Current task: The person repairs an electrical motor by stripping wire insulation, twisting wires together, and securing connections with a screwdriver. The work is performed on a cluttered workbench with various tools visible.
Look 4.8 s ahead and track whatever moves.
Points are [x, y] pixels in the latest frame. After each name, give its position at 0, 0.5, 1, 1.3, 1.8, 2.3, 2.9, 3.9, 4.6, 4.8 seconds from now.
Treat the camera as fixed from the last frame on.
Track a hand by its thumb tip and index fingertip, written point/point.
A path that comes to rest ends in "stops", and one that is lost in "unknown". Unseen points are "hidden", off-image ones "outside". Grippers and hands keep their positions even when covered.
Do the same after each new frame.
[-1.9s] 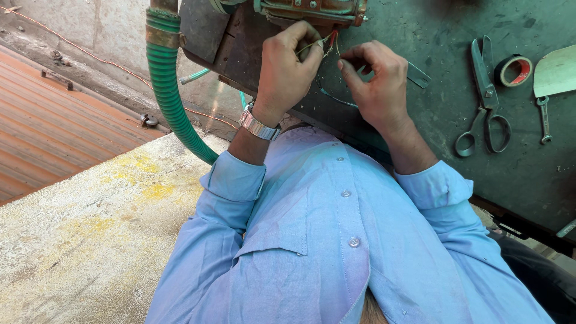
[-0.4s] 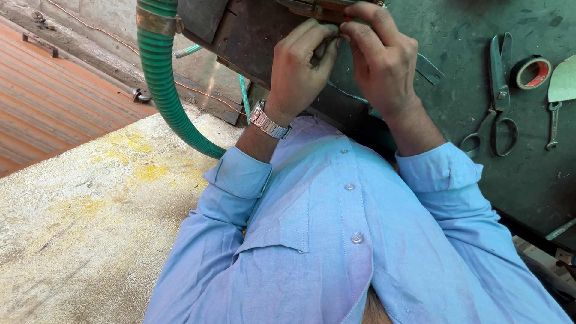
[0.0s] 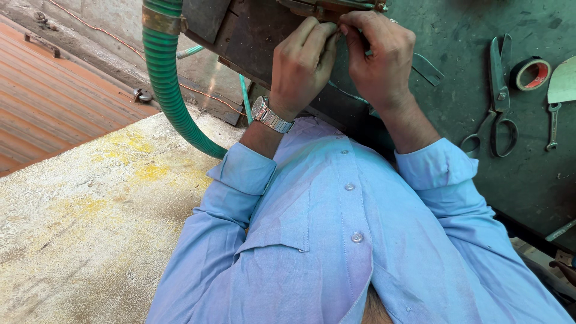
thin motor lead wires: [338, 30] [341, 27] [341, 24] [341, 26] [342, 25] [338, 28] hidden [351, 25] stops
left hand: [335, 35]/[333, 28] [337, 35]/[338, 24] [339, 32]/[340, 23] [338, 32]/[339, 21] [340, 34]/[336, 28] [339, 29]/[337, 23] [348, 35]/[345, 18] [345, 27]/[349, 21] [344, 33]/[346, 17] [345, 29]/[347, 14]
right hand: [346, 25]/[345, 22] [350, 23]/[355, 13] [348, 19]/[359, 31] [349, 20]/[362, 14] [345, 16]/[358, 22] [350, 26]/[354, 22] [361, 24]/[362, 21] [359, 33]/[381, 26] [356, 33]/[373, 23] [350, 33]/[357, 32]

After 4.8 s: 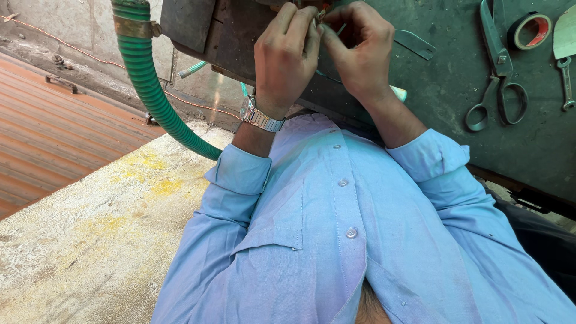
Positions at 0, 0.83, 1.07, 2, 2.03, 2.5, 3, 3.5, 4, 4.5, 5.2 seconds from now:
thin motor lead wires: [320, 16] [321, 17] [323, 12] [304, 23] [303, 23] [302, 22] [304, 23] [298, 24] [291, 32] [291, 27] [340, 17]
flat dark metal knife blade: [410, 42] [410, 42] [410, 42] [410, 42] [410, 42] [410, 42] [410, 42] [410, 42] [410, 42] [410, 42] [385, 41]
left hand: [315, 23]/[314, 8] [300, 22]/[298, 12] [306, 22]/[304, 12] [338, 32]/[340, 25] [338, 32]/[340, 25] [337, 36]/[346, 15] [337, 35]/[348, 19] [338, 33]/[344, 19] [336, 32]/[339, 23] [335, 30]/[331, 17] [341, 25]/[339, 18]
right hand: [322, 26]/[330, 24] [339, 20]/[348, 25] [340, 16]/[348, 16] [361, 18]/[355, 21] [364, 15]/[355, 21] [354, 21]/[355, 28] [350, 34]/[354, 33] [363, 35]/[371, 23] [383, 23]/[380, 24] [344, 25]/[357, 8] [385, 52]/[395, 47]

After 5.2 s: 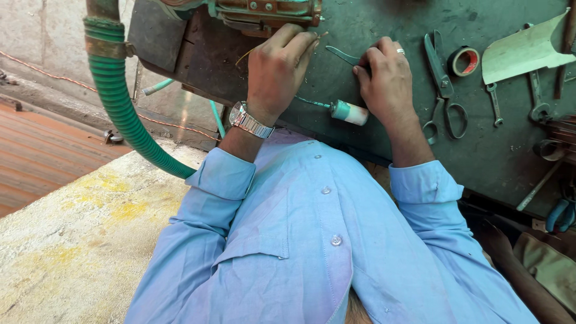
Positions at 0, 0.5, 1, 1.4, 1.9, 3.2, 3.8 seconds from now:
thin motor lead wires: [315, 38] [320, 41] [322, 43] [330, 36] [332, 39] stops
flat dark metal knife blade: [355, 61] [347, 44] [338, 72] [364, 51] [368, 63] [362, 68] [419, 56]
left hand: [316, 45]/[314, 38] [318, 47]/[315, 39] [318, 55]/[320, 45] [326, 51]/[331, 41] [329, 47]/[334, 42] [325, 59]/[331, 47] [327, 47]/[331, 41]
right hand: [355, 70]/[364, 66] [355, 45]/[352, 43] [329, 50]/[321, 55] [328, 43]/[315, 48] [327, 43]/[313, 47] [338, 47]/[326, 48] [366, 35]/[354, 29]

